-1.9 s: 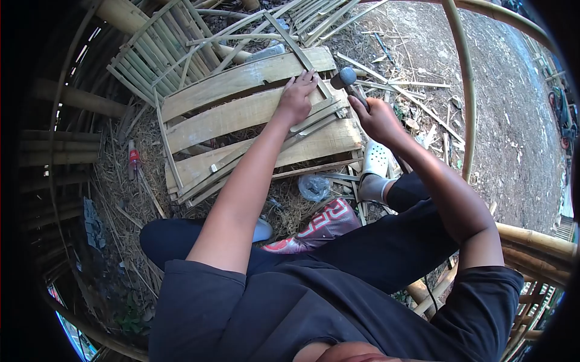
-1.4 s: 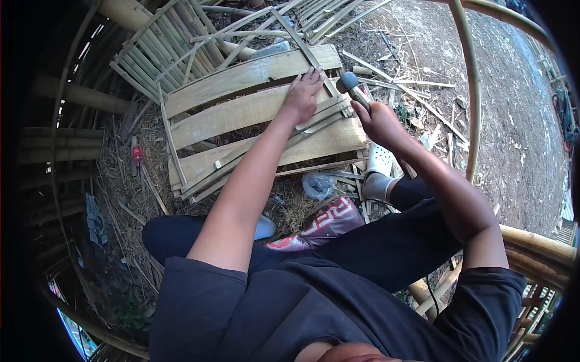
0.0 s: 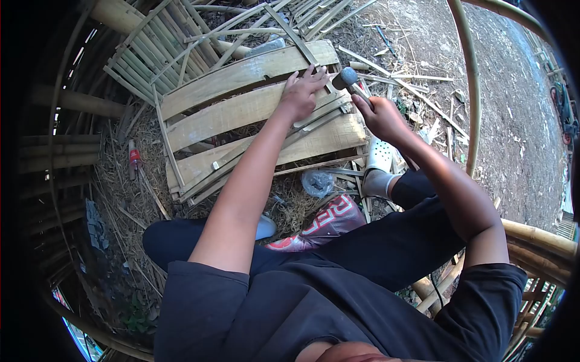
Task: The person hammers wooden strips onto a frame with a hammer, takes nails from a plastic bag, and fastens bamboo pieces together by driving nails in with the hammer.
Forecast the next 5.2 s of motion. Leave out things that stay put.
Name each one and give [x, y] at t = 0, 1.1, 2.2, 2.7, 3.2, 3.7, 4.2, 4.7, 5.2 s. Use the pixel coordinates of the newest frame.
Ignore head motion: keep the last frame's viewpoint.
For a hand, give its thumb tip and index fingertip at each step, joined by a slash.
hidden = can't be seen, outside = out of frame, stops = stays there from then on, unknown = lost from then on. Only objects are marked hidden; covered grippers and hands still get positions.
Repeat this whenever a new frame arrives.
hammer with wooden handle: [362, 97] [376, 81] [373, 87] [374, 84] [383, 86] [389, 102] [387, 108] [403, 100] [388, 108]
bamboo strip frame: [283, 138] [274, 136] [285, 143] [287, 142] [297, 137] [298, 139] [297, 144] stops
left hand: [310, 91]/[329, 76] [324, 100]/[315, 100] [347, 134]/[354, 102] [356, 119]/[354, 91] [351, 99]/[353, 78] [352, 94]/[353, 77] [347, 90]/[352, 71] stops
right hand: [352, 99]/[365, 118] [366, 81]/[388, 106] [363, 90]/[381, 111] [366, 85]/[387, 107] [375, 86]/[393, 109] [382, 102]/[395, 121] [382, 106]/[393, 123] [395, 100]/[398, 109] [383, 107]/[395, 126]

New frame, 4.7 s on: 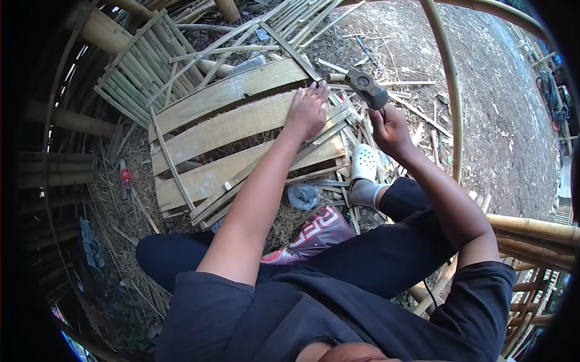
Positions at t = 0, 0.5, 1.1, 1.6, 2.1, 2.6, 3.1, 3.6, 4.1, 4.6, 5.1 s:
hammer with wooden handle: [376, 109] [364, 117] [365, 114] [354, 126] [361, 111] [366, 112] [367, 118] [363, 118] [379, 88] [378, 82] [375, 81]
bamboo strip frame: [276, 159] [275, 159] [276, 161] [274, 163] [275, 162] [278, 163] [278, 166] [279, 165] [289, 157] stops
left hand: [322, 104]/[326, 86] [322, 104]/[326, 85] [322, 104]/[325, 86] [321, 102]/[326, 85] [322, 105]/[327, 87] [324, 106]/[327, 88] [322, 103]/[329, 86] [330, 110]/[329, 91] [340, 114]/[347, 105] [345, 111]/[346, 101] [345, 111]/[348, 102]
right hand: [367, 110]/[372, 118] [359, 118]/[373, 134] [356, 114]/[368, 134] [350, 124]/[364, 139] [356, 109]/[366, 130] [359, 105]/[369, 130] [363, 110]/[370, 131] [354, 112]/[367, 136] [362, 87]/[377, 102] [360, 78]/[372, 90] [356, 77]/[370, 92]

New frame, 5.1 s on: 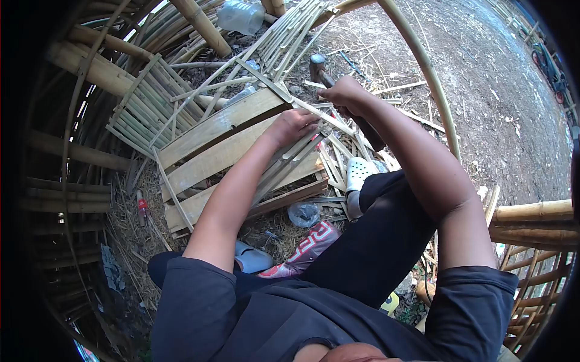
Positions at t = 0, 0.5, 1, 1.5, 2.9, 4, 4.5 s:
hammer with wooden handle: [337, 93] [333, 93] [328, 93] [330, 93] [338, 88] [226, 97] [341, 69]
bamboo strip frame: [268, 179] [268, 177] [266, 179] [265, 179] [167, 150] [113, 205] [237, 186]
left hand: [317, 128]/[320, 118] [314, 129]/[315, 117] [309, 129]/[318, 115] [312, 127]/[323, 120] [188, 72]/[174, 57] [95, 157]/[94, 124] [304, 142]/[293, 120]
right hand: [318, 93]/[335, 104] [313, 96]/[335, 104] [311, 98]/[330, 106] [312, 98]/[333, 107] [323, 93]/[340, 97] [203, 106]/[230, 117] [318, 66]/[335, 82]

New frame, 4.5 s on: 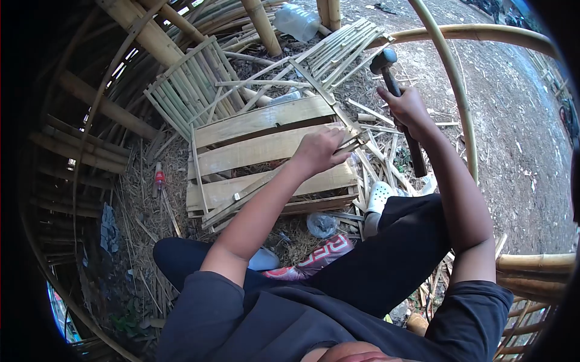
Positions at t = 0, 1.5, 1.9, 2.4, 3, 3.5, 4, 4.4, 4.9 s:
hammer with wooden handle: [398, 98] [381, 162] [382, 154] [368, 173] [377, 156] [378, 159] [374, 163] [372, 161] [379, 151]
bamboo strip frame: [276, 181] [303, 184] [305, 181] [307, 183] stops
left hand: [349, 155]/[344, 132] [339, 141]/[352, 128] stops
right hand: [378, 90]/[390, 107] [373, 167]/[389, 161] [375, 161]/[391, 158] [363, 181]/[376, 169] [370, 162]/[387, 157] [370, 164]/[387, 163] [370, 168]/[387, 161] [365, 167]/[382, 158] [373, 156]/[390, 152]

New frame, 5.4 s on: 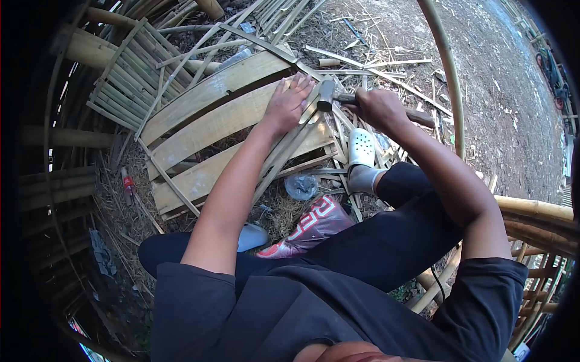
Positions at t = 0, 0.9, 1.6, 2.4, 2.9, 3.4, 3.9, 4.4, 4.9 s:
hammer with wooden handle: [354, 101] [374, 78] [352, 82] [352, 86] [352, 81] [368, 89] [358, 70] [349, 70] [356, 64]
left hand: [304, 102]/[313, 81] [304, 100]/[313, 81] [305, 96]/[306, 75] [303, 95]/[305, 75] [303, 95]/[306, 75] [304, 96]/[303, 74] [301, 99]/[302, 81] [300, 99]/[301, 81] unknown
right hand: [344, 112]/[363, 104] [362, 75]/[377, 94] [337, 72]/[354, 95] [335, 70]/[350, 96] [338, 65]/[347, 90] [345, 79]/[360, 94] [348, 70]/[365, 84] [337, 73]/[355, 79] [345, 64]/[362, 75]

